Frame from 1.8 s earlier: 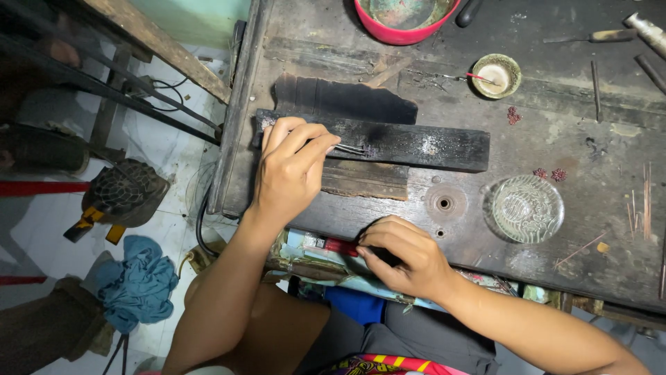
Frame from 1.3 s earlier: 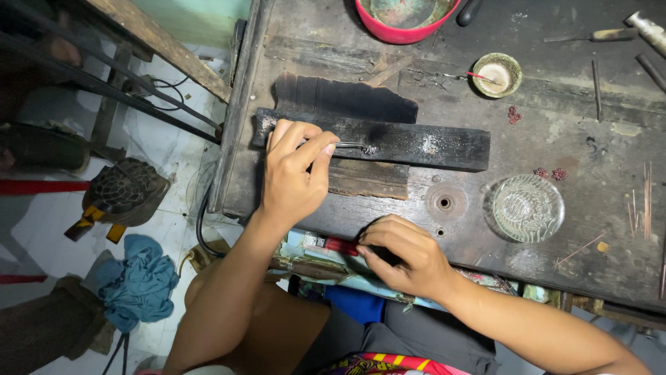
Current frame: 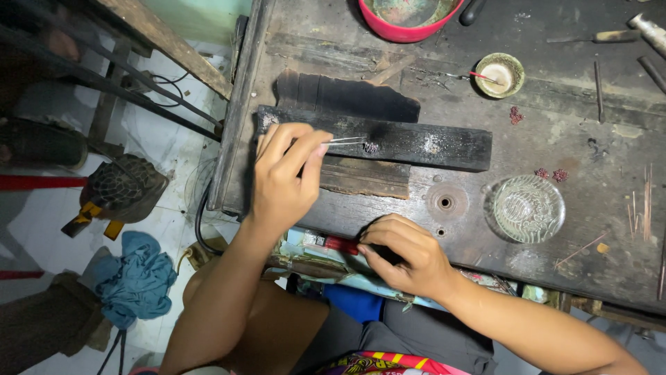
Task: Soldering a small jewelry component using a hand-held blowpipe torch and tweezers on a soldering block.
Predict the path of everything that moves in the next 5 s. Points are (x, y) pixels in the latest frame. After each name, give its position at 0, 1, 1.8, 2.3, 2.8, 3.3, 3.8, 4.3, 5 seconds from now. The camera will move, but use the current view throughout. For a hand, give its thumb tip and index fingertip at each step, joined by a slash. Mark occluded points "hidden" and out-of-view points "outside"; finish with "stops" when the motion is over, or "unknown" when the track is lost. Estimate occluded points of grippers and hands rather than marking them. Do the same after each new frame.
metal tweezers: (339, 142) (326, 202) (326, 201) (327, 200) (328, 199) (327, 199) (325, 165) (330, 160) (333, 160)
left hand: (321, 145)/(329, 139) (334, 200)/(336, 198) (335, 194)/(334, 196) (335, 195)/(334, 195) (336, 195)/(335, 195) (336, 194)/(335, 195) (343, 162)/(339, 165) (344, 154)/(343, 153) (347, 154)/(346, 153)

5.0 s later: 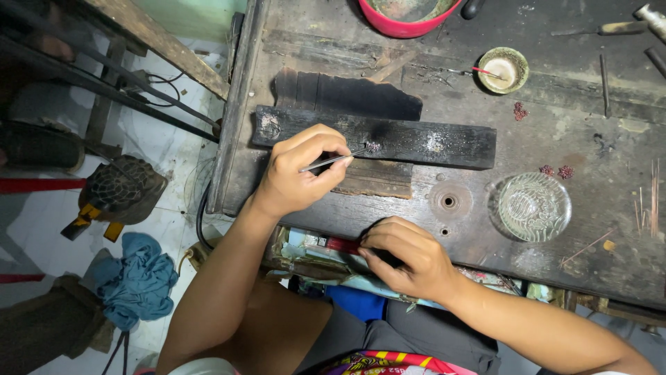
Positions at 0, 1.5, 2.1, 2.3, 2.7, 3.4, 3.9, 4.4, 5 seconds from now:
metal tweezers: (333, 160) (369, 223) (349, 232) stops
blowpipe torch: (235, 43) (235, 43) (235, 43) (233, 46) (103, 324) (376, 241) (435, 260) (418, 261) (420, 270)
red lighter: (340, 244) (340, 244) (340, 244) (340, 244) (340, 244) (340, 244) (352, 266) (359, 241) (375, 264)
left hand: (348, 156)/(347, 154) (361, 220)/(355, 221) (175, 130)/(184, 127) (216, 138)/(222, 146) (191, 301)/(206, 294) (342, 300)/(344, 274) (351, 281)/(344, 269) (315, 220)/(351, 240) (369, 233)/(373, 216)
right hand: (358, 248)/(362, 248) (357, 283)/(366, 282) (355, 356)/(379, 345) outside/(380, 369) outside/(317, 343) (379, 307)/(356, 299) (417, 316)/(399, 299) (403, 324)/(425, 283) (400, 329)/(424, 287)

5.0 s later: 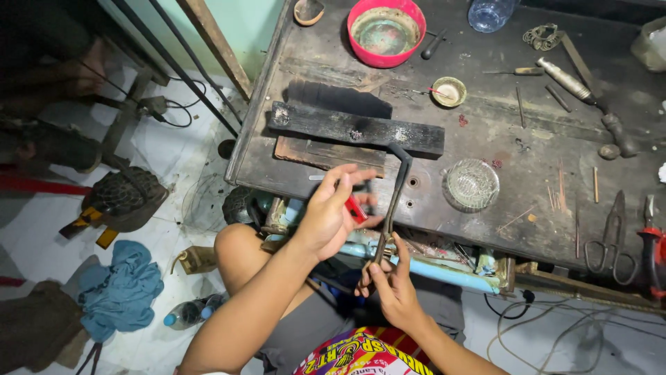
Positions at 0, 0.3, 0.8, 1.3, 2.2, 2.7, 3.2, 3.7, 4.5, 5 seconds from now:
metal tweezers: (317, 177) (317, 177) (317, 177) (317, 177) (317, 177) (388, 208) (414, 132) (395, 135) (387, 143) (385, 145)
blowpipe torch: (389, 222) (384, 223) (375, 223) (347, 213) (323, 200) (328, 199) stops
red lighter: (355, 209) (352, 184) (362, 186) hidden hidden (319, 201) stops
left hand: (351, 179)/(355, 173) (343, 163)/(366, 173) (358, 168)/(372, 196) (331, 239)/(325, 222) (318, 233)/(316, 222) (321, 234)/(321, 223) stops
right hand: (373, 271)/(392, 236) (371, 277)/(389, 240) (362, 276)/(382, 237) (339, 258)/(356, 217) (323, 208)/(324, 179) (379, 230)/(395, 209) (420, 150)/(432, 138) (403, 153)/(409, 157) (393, 157)/(396, 156) (391, 158)/(394, 154)

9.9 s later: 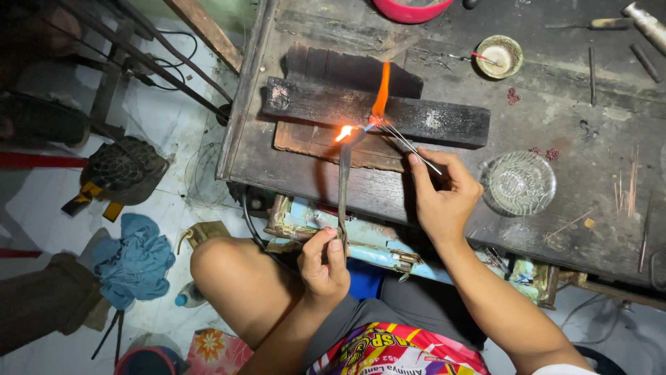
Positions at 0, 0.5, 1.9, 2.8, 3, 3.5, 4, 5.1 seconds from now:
blowpipe torch: (342, 204) (342, 205) (342, 202) (343, 201) (343, 201) (339, 200) (343, 199) (347, 188)

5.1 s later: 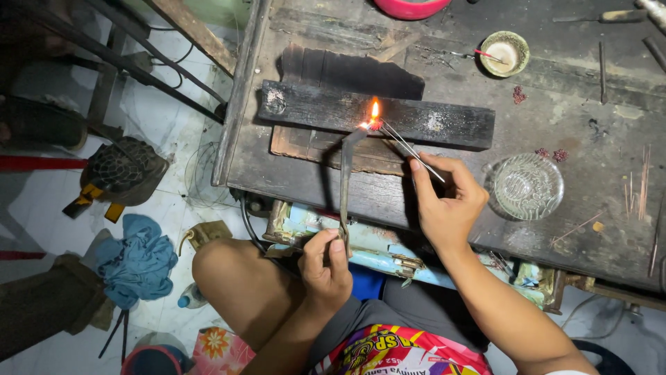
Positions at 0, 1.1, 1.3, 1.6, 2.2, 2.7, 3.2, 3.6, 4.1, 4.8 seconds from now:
metal tweezers: (413, 153) (433, 179) (461, 246) (443, 257) (436, 251) (429, 242) (437, 244) (363, 277) (308, 214) (343, 117)
blowpipe torch: (344, 204) (364, 246) (329, 275) outside (191, 77) (240, 38) (242, 29) stops
light blue drawer: (403, 252) (403, 252) (403, 252) (403, 252) (403, 252) (403, 252) (403, 252) (403, 252) (414, 259) (411, 277)
left hand: (336, 244)/(335, 233) (337, 243)/(341, 231) (295, 243)/(301, 225) (67, 241)/(8, 219) (189, 83)/(187, 82) (223, 76)/(221, 83) (179, 151)/(171, 145) (375, 290)/(384, 291) (291, 226)/(299, 212) (327, 117)/(342, 115)
right hand: (418, 161)/(422, 158) (435, 189)/(444, 185) (450, 238)/(457, 240) (445, 263)/(453, 267) (436, 256)/(448, 272) (431, 256)/(441, 269) (437, 255)/(449, 274) (380, 301)/(388, 305) (403, 292)/(415, 274) (374, 334)/(377, 298)

